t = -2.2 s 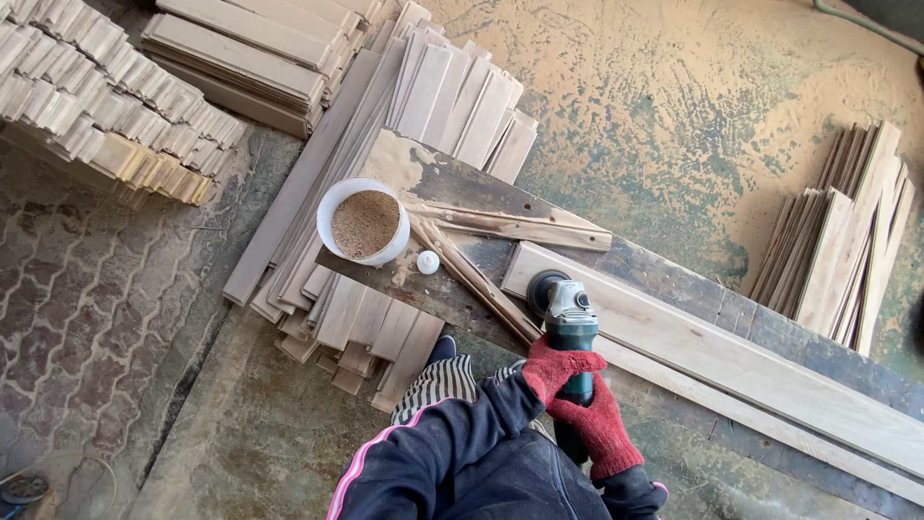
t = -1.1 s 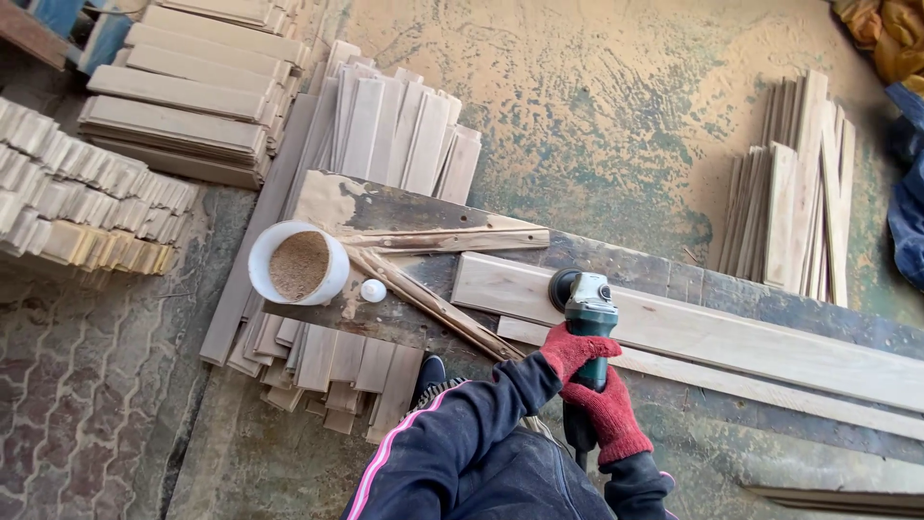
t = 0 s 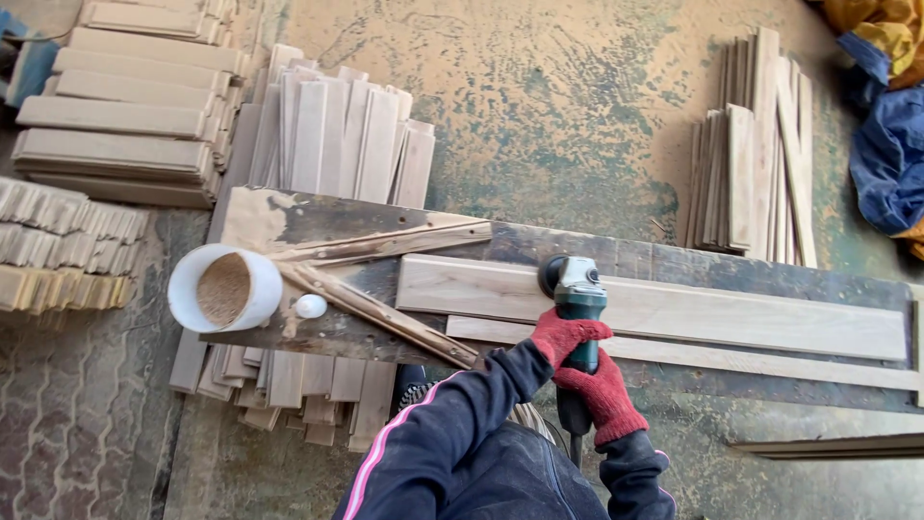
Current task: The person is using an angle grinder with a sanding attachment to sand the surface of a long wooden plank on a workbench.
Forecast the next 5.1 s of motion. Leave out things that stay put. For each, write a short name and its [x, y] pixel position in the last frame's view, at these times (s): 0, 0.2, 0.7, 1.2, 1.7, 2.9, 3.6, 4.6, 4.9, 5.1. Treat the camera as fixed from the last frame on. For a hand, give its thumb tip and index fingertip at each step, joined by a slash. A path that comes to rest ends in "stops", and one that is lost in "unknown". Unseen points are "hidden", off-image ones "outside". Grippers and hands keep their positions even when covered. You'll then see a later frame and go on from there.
teal angle grinder: [579, 318] [610, 322] [555, 314] [459, 314] [508, 328] [456, 327] [543, 339] [496, 332] [488, 329] [484, 332]
left hand: [603, 333]/[591, 320] [634, 342]/[618, 329] [579, 333]/[565, 318] [490, 319]/[474, 311] [528, 343]/[521, 332] [477, 338]/[473, 334] [565, 357]/[556, 345] [514, 345]/[509, 337] [509, 343]/[502, 333] [505, 343]/[492, 335]
right hand: [560, 375]/[570, 357] [585, 380]/[596, 364] [540, 378]/[550, 356] [444, 387]/[468, 359] [501, 398]/[509, 366] [460, 399]/[468, 363] [526, 404]/[539, 378] [489, 397]/[500, 369] stops

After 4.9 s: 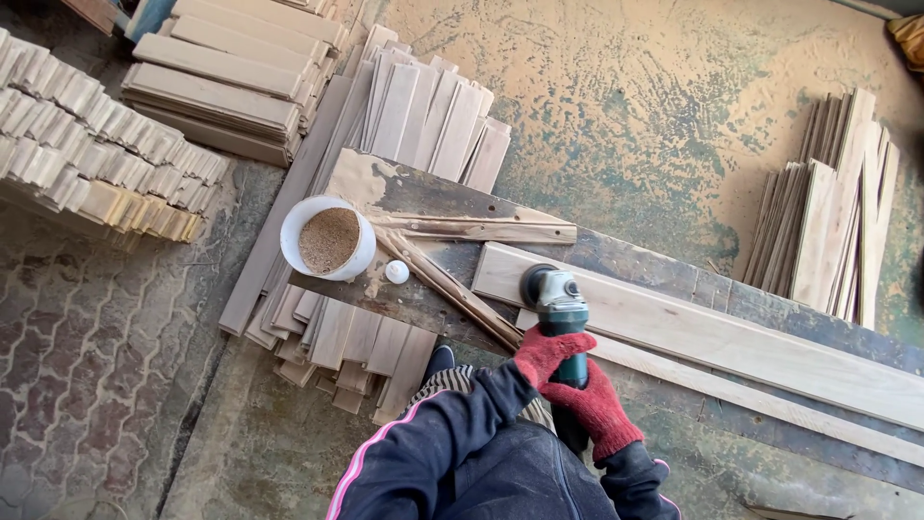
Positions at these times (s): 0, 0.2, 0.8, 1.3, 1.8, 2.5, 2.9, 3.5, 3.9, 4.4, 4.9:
teal angle grinder: [563, 326] [558, 329] [542, 324] [541, 312] [539, 306] [650, 351] [572, 310] [566, 321] [686, 360] [607, 333] [585, 336]
left hand: [586, 343]/[575, 333] [581, 343]/[563, 334] [565, 338]/[554, 334] [565, 327]/[546, 319] [565, 312]/[545, 308] [673, 378]/[656, 363] [593, 328]/[584, 319] [596, 331]/[572, 319] [706, 378]/[695, 371] [625, 349]/[624, 347] [620, 342]/[595, 342]
right hand: [547, 392]/[557, 366] [547, 394]/[558, 365] [535, 393]/[542, 359] [532, 377]/[541, 351] [514, 372]/[537, 349] [613, 398]/[621, 392] [553, 367]/[561, 352] [551, 386]/[563, 366] [664, 418]/[657, 404] [599, 398]/[595, 380] [578, 396]/[584, 388]

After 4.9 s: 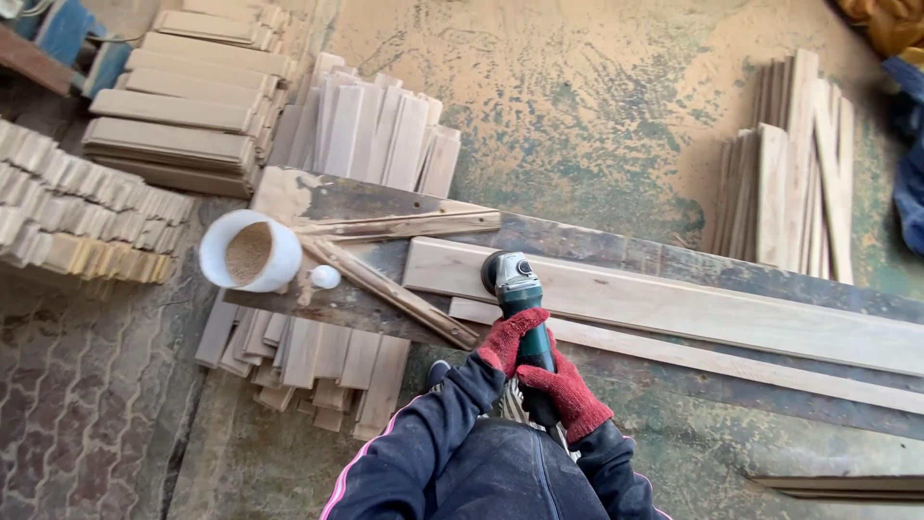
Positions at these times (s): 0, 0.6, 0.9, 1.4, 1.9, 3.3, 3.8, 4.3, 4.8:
teal angle grinder: [523, 312] [675, 326] [636, 311] [524, 292] [490, 291] [613, 310] [494, 299] [497, 307] [641, 332]
left hand: [554, 313]/[538, 318] [701, 337]/[690, 337] [658, 320]/[652, 319] [539, 296]/[540, 297] [517, 277]/[503, 291] [635, 317]/[624, 317] [507, 303]/[509, 305] [527, 300]/[513, 308] [665, 338]/[645, 337]
right hand: [517, 371]/[527, 363] [661, 381]/[651, 375] [627, 368]/[620, 361] [527, 350]/[527, 345] [496, 344]/[507, 334] [609, 369]/[607, 365] [495, 358]/[498, 352] [483, 361]/[498, 350] [622, 382]/[628, 382]

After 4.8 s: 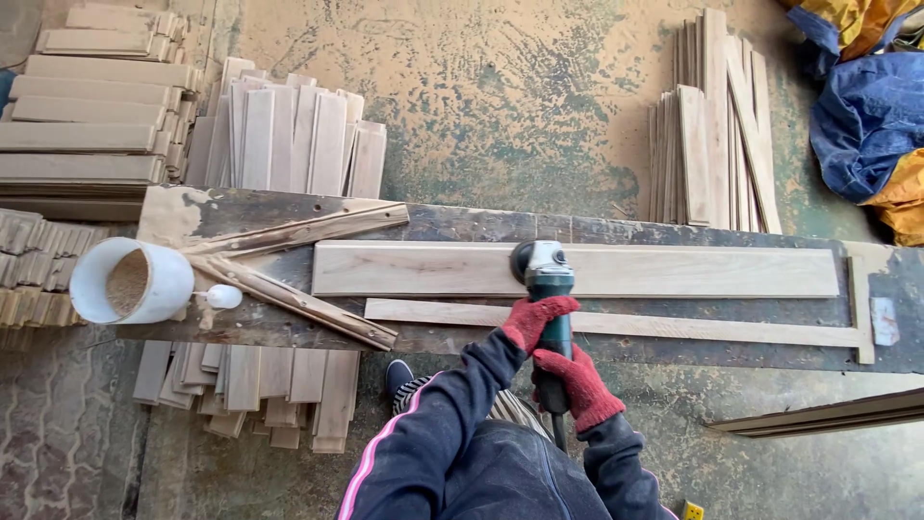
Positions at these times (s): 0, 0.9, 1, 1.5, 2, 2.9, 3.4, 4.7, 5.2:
teal angle grinder: [552, 302] [426, 312] [394, 313] [422, 301] [480, 317] [502, 314] [509, 335] [552, 336] [556, 332]
long wide wooden plank: [577, 270] [577, 270] [577, 270] [577, 270] [556, 243] [598, 299] [613, 295] stops
left hand: [573, 303]/[560, 306] [441, 317]/[446, 316] [408, 316]/[412, 315] [438, 307]/[441, 306] [501, 327]/[504, 311] [513, 318]/[518, 308] [533, 354]/[530, 341] [586, 374]/[581, 355] [585, 358]/[575, 345]
right hand: [536, 354]/[545, 353] [425, 374]/[431, 368] [393, 375]/[404, 365] [421, 363]/[427, 357] [589, 230]/[609, 197] [627, 294]/[658, 271] [512, 423]/[521, 391] [552, 425]/[564, 356] [572, 417]/[567, 363]

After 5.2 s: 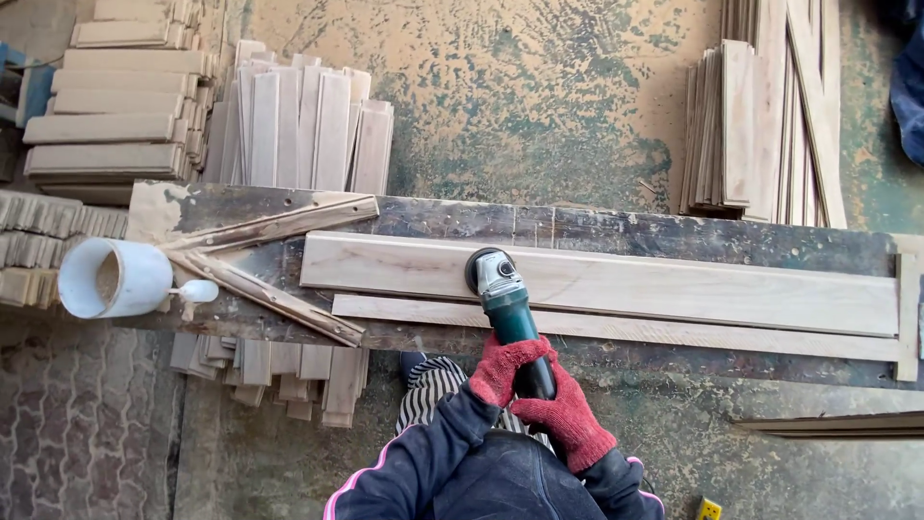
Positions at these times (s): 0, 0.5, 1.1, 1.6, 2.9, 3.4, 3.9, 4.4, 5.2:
teal angle grinder: [513, 321] [556, 317] [609, 308] [473, 300] [595, 312] [623, 309] [463, 298] [344, 307] [580, 331]
left hand: [539, 349]/[535, 334] [582, 355]/[574, 337] [632, 346]/[624, 331] [494, 329]/[493, 316] [622, 344]/[611, 324] [649, 346]/[639, 332] [483, 326]/[484, 316] [384, 322]/[383, 317] [597, 367]/[593, 349]
right hand: [518, 410]/[525, 353] [551, 399]/[557, 374] [593, 389]/[600, 375] [474, 382]/[487, 355] [591, 385]/[593, 367] [611, 385]/[614, 372] [457, 374]/[468, 359] [322, 382]/[358, 360] [555, 405]/[562, 391]

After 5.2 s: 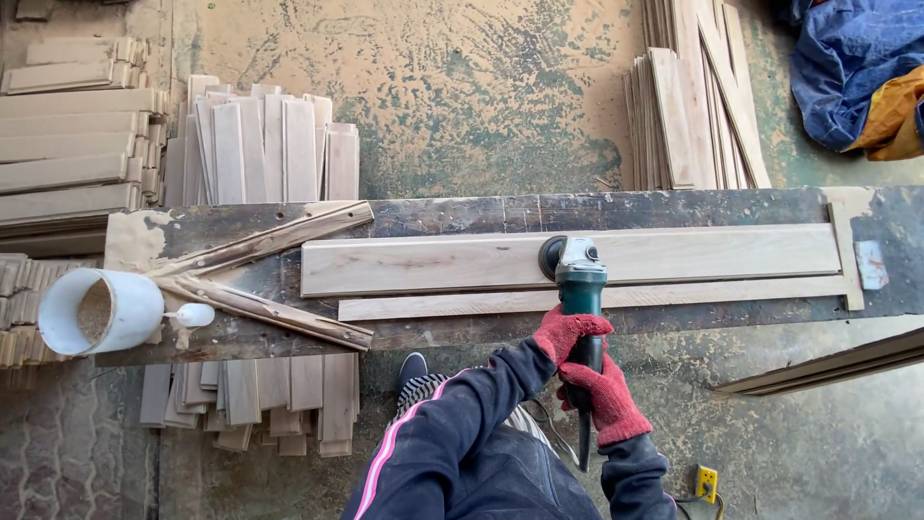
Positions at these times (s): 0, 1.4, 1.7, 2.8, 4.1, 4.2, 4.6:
teal angle grinder: [580, 299] [493, 306] [460, 307] [451, 307] [401, 308] [373, 312] [414, 303]
left hand: [602, 329]/[594, 315] [518, 332]/[515, 323] [487, 330]/[486, 320] [477, 329]/[477, 319] [435, 320]/[435, 319] [411, 324]/[419, 330] [433, 315]/[448, 321]
right hand: [568, 372]/[571, 360] [497, 389]/[502, 371] [470, 385]/[479, 363] [462, 386]/[472, 363] [396, 382]/[422, 361] [370, 386]/[397, 362] [417, 378]/[438, 354]

